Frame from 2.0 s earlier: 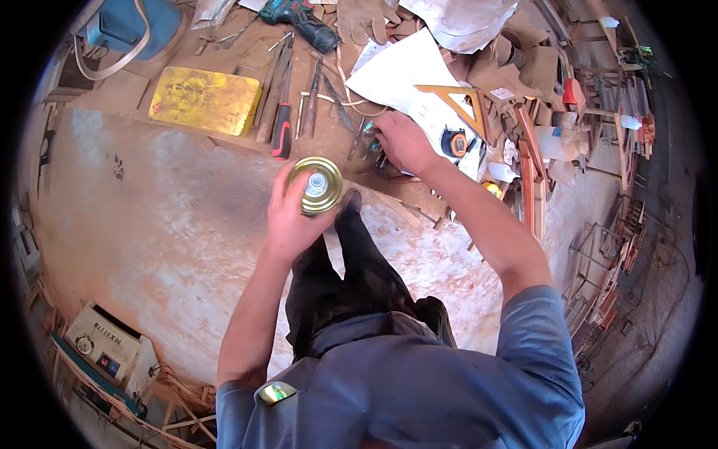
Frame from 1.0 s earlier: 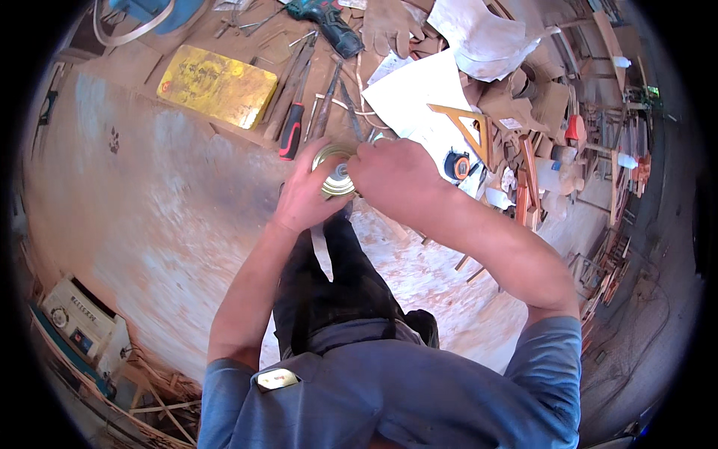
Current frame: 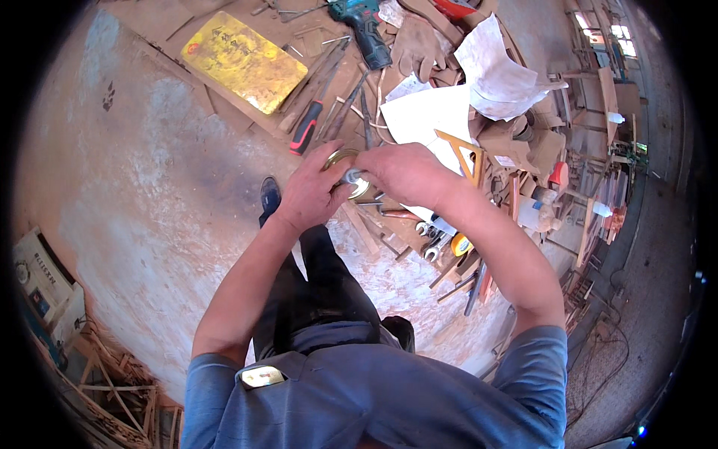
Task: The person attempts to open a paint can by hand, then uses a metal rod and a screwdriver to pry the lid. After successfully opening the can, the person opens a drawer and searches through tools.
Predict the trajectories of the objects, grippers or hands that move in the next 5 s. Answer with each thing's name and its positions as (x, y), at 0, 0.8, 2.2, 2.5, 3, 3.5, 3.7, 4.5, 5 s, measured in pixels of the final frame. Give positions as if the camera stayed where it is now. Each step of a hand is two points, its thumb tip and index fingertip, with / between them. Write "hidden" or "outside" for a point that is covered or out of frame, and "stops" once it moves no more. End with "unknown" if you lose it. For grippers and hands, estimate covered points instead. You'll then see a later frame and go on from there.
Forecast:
long dark metal drill bit: hidden hidden hidden hidden (404, 173) (381, 231) (383, 241) (401, 249) (418, 196)
left hand: (349, 188)/(351, 160) (350, 184)/(352, 160) (351, 193)/(353, 168) (353, 188)/(355, 166) (348, 184)/(353, 160) (376, 240)/(382, 227) (365, 249)/(375, 236) (275, 221)/(284, 211) (261, 208)/(262, 204)
right hand: (371, 179)/(366, 170) (353, 181)/(356, 167) (349, 186)/(350, 182) (352, 190)/(352, 186) (408, 170)/(396, 167) (375, 231)/(361, 217) (368, 244)/(357, 234) (395, 220)/(386, 229) (442, 186)/(433, 187)

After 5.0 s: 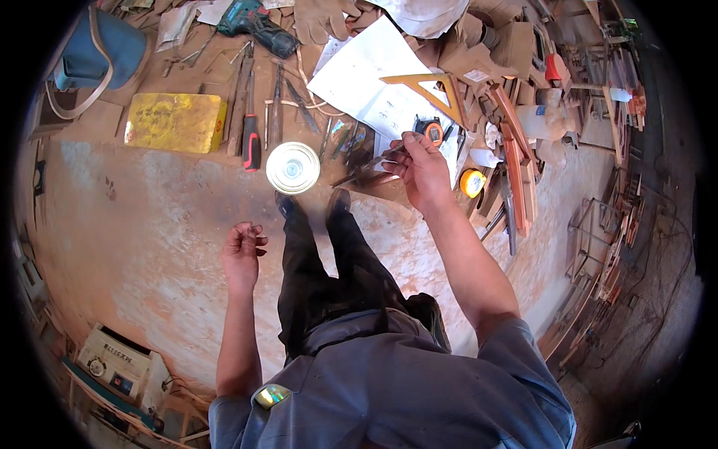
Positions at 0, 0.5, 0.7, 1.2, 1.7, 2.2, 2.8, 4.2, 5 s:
long dark metal drill bit: (381, 157) (374, 152) (377, 147) (330, 126) (327, 115) stops
short thick metal bit: hidden hidden hidden hidden hidden hidden (391, 123) (355, 134) hidden
left hand: (251, 230)/(252, 225) (241, 230)/(242, 223) (237, 230)/(238, 224) (237, 231)/(238, 231) (236, 231)/(236, 226) (262, 217)/(246, 196) (301, 179)/(293, 159) stops
right hand: (408, 134)/(400, 139) (402, 134)/(394, 137) (402, 132)/(394, 130) (336, 113)/(343, 118) (327, 111)/(338, 106) (361, 170)/(360, 167) (382, 125)/(378, 122) (365, 134)/(365, 135) (347, 129)/(352, 124)

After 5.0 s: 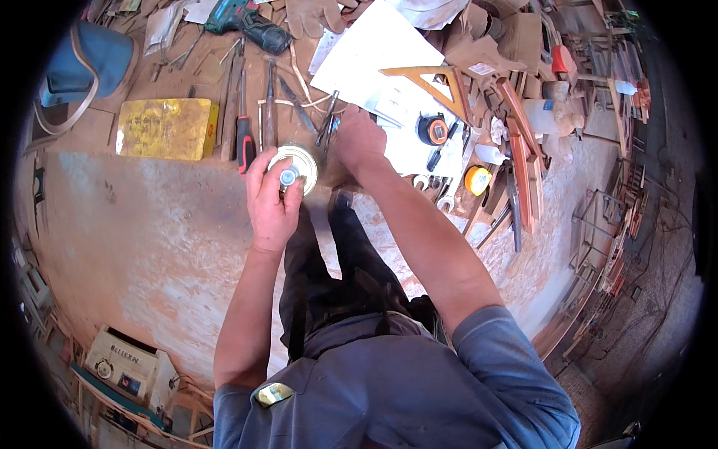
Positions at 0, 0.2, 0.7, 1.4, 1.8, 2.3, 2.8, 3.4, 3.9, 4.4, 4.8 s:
thin metal rod: hidden (356, 123) (385, 132) (329, 174) (321, 188) (306, 187) (303, 183) (315, 153) (316, 144) (326, 123) (354, 120)
right hand: (347, 126)/(351, 121) (354, 126)/(356, 123) (406, 113)/(395, 116) (323, 178)/(316, 172) (314, 192)/(308, 181) (316, 208)/(302, 200) (320, 197)/(308, 190) (313, 164)/(307, 161) (313, 144)/(307, 150) (334, 102)/(327, 114) (346, 118)/(359, 120)

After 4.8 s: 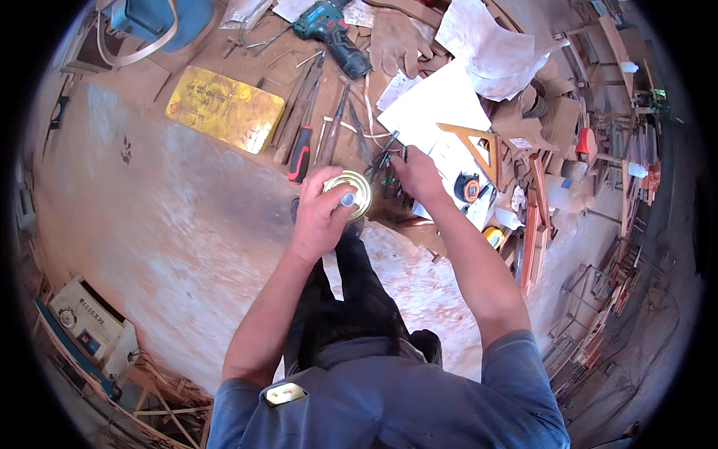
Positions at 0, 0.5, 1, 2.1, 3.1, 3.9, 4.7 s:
wooden-handled screwdriver: (334, 127) (334, 127) (339, 118) (437, 254) (384, 254) (398, 239) (411, 214)
left hand: (350, 204)/(351, 189) (296, 176)/(290, 161) (342, 146)/(321, 144) (405, 238)/(402, 230) (348, 202)/(348, 181) stops
right hand: (395, 157)/(405, 162) (391, 160)/(404, 158) (391, 159)/(391, 161) (414, 266)/(433, 223) (373, 267)/(375, 251) (396, 256)/(393, 244) (403, 227)/(399, 213)

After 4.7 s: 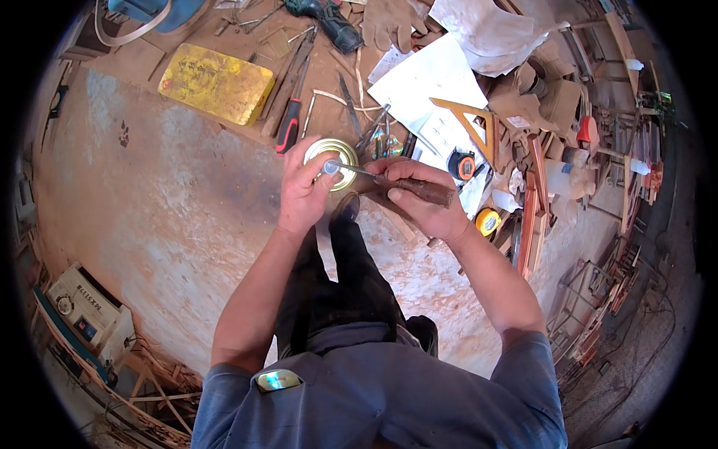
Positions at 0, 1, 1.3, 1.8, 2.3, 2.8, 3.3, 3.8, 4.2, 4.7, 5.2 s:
wooden-handled screwdriver: (396, 183) (393, 173) (391, 155) (386, 134) (375, 146) (343, 111) (332, 121) (369, 137) (362, 155) (371, 145) (356, 148)
right hand: (389, 198)/(385, 183) (386, 188)/(381, 175) (385, 163)/(377, 156) (381, 129)/(373, 130) (344, 150)/(357, 157) (312, 79)/(327, 99) (296, 101)/(314, 113) (350, 111)/(352, 124) (346, 126)/(350, 138) (348, 128)/(348, 137) (327, 128)/(334, 143)

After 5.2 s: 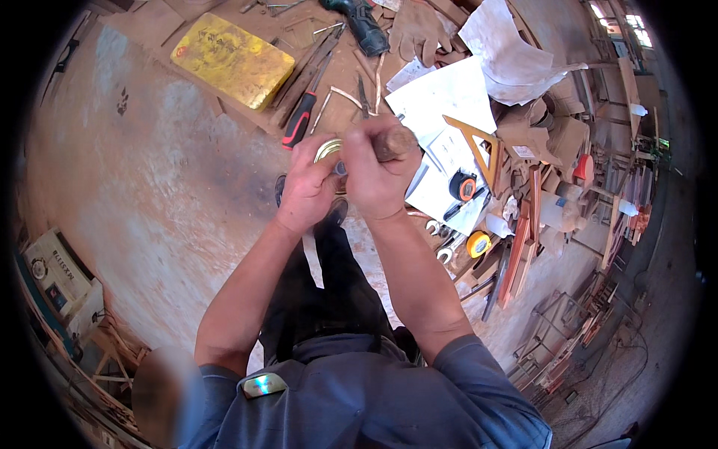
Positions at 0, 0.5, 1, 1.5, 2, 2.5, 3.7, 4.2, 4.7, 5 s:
wooden-handled screwdriver: (377, 152) (381, 141) (395, 136) (377, 135) (380, 139) (370, 120) (361, 114) (365, 118) (385, 115) (386, 113)
right hand: (351, 127)/(355, 143) (350, 119)/(355, 132) (383, 113)/(380, 132) (341, 123)/(343, 132) (346, 120)/(351, 132) (337, 110)/(349, 126) (334, 96)/(349, 117) (372, 72)/(371, 101) (384, 79)/(379, 116) (393, 73)/(385, 111)

